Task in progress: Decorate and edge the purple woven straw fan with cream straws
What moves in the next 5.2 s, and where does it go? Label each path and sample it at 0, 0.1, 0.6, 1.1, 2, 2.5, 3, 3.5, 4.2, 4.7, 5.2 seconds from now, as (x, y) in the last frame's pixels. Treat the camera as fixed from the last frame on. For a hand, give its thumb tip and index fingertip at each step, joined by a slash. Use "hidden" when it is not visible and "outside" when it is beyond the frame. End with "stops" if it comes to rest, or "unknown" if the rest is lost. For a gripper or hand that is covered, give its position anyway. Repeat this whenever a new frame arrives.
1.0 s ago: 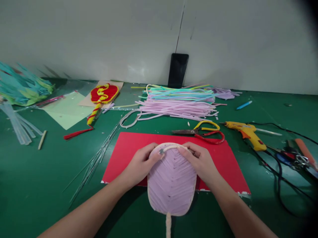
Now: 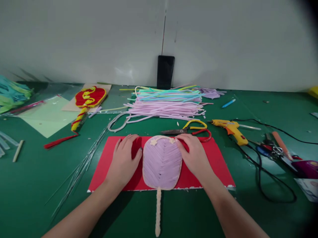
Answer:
long cream pipe-cleaner straw: hidden hidden hidden hidden hidden hidden hidden hidden (166, 91) (205, 57) (218, 156)
left hand: (138, 148)/(139, 138) (138, 149)/(140, 138) (140, 149)/(141, 140) (140, 150)/(140, 140) (140, 150)/(142, 142) (137, 150)/(142, 150) stops
right hand: (178, 142)/(175, 139) (179, 141)/(176, 140) (183, 139)/(181, 140) (180, 141)/(180, 138) (170, 115)/(164, 109) (174, 107)/(170, 105) (170, 100)/(169, 98) (176, 100)/(173, 101) (183, 90)/(181, 92) (209, 66)/(210, 70) (205, 133)/(193, 131)

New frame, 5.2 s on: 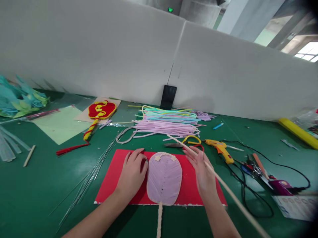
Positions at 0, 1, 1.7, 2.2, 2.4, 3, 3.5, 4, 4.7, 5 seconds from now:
long cream pipe-cleaner straw: (211, 170) (213, 163) (211, 165) (192, 167) (193, 167) (197, 159) (189, 157) (196, 156) (208, 156) (219, 170)
left hand: (145, 161)/(147, 163) (148, 163)/(149, 166) (157, 157)/(160, 156) (158, 158)/(160, 156) (155, 155)/(155, 153) (158, 156)/(157, 158) (165, 164)/(163, 166) (154, 153)/(155, 160) (163, 164)/(156, 160) (160, 160)/(158, 152)
right hand: (201, 151)/(192, 149) (196, 148)/(184, 148) (185, 155)/(181, 154) (174, 172)/(168, 170) (181, 167)/(175, 168) (184, 165)/(180, 162) (187, 162)/(185, 161) (190, 159)/(188, 157) (196, 154)/(195, 154) (199, 164)/(198, 164)

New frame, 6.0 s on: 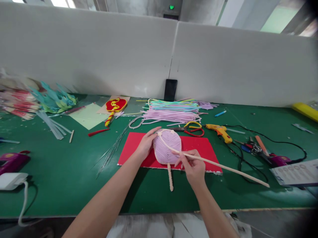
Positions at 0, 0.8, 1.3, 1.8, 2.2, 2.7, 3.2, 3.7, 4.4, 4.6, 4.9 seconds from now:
purple woven fan with cream handle: (167, 147) (170, 146) (171, 146) (169, 150) (167, 152) (168, 152) (169, 151) (175, 148) (174, 148) (173, 147) (173, 145)
long cream pipe-cleaner straw: (205, 160) (233, 172) (213, 174) (213, 175) (212, 175) (212, 175) (212, 175) (203, 169) (213, 156) (213, 158) (213, 161)
left hand: (159, 135)/(161, 129) (164, 136)/(164, 127) (164, 136)/(164, 127) (163, 134)/(164, 130) (161, 132)/(162, 135) (163, 133)/(162, 136) (158, 129)/(163, 130) (165, 138)/(167, 135) (163, 138)/(165, 137) (163, 137)/(165, 136) (162, 136)/(163, 134)
right hand: (180, 155)/(181, 157) (212, 150)/(208, 145) (187, 147)/(189, 144) (183, 149)/(186, 145) (181, 149)/(184, 145) (181, 149)/(184, 145) (183, 149)/(186, 145) (201, 146)/(200, 141) (190, 150)/(183, 150) (188, 151)/(181, 151) (186, 153)/(180, 152)

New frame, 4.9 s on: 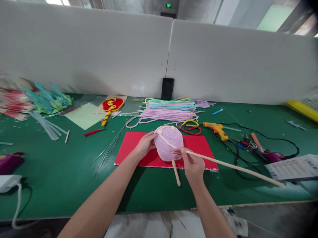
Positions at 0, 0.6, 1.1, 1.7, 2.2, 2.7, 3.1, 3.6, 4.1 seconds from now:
long cream pipe-cleaner straw: (209, 159) (208, 161) (205, 159) (201, 158) (196, 145) (191, 147) (186, 148) stops
right hand: (182, 152)/(177, 151) (179, 153)/(174, 152) (175, 155)/(170, 153) (175, 153)/(170, 152) (190, 144)/(187, 145) (181, 148)/(179, 149) (178, 149)/(177, 151) (176, 151)/(176, 152) (174, 152)/(173, 154)

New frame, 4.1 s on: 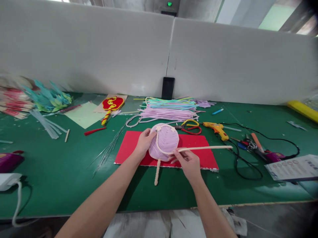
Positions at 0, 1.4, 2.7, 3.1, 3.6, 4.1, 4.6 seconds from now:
purple woven fan with cream handle: (163, 143) (165, 142) (165, 142) (168, 141) (166, 137) (168, 138) (169, 138)
long cream pipe-cleaner straw: (185, 149) (185, 147) (157, 143) (161, 144) (167, 132) (169, 130) (169, 130)
left hand: (157, 132)/(155, 135) (158, 133)/(158, 133) (161, 133)/(159, 133) (165, 138)/(162, 133) (162, 136)/(158, 129) (164, 137)/(161, 128) (165, 139)/(162, 127)
right hand: (174, 152)/(173, 153) (177, 148)/(176, 149) (168, 141)/(160, 138) (172, 141)/(164, 138) (173, 139)/(177, 124) (173, 137)/(174, 130) (174, 137)/(174, 130)

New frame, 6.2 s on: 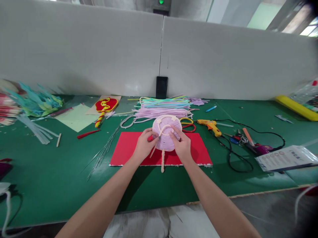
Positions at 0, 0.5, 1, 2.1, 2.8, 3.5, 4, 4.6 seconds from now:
purple woven fan with cream handle: (166, 134) (164, 138) stops
long cream pipe-cleaner straw: (165, 127) (163, 131) (161, 131) (162, 135) (168, 129) (168, 129) (167, 131) (165, 132)
right hand: (171, 134)/(171, 126) (168, 135)/(167, 129) (166, 136)/(164, 135) (160, 135)/(161, 139) stops

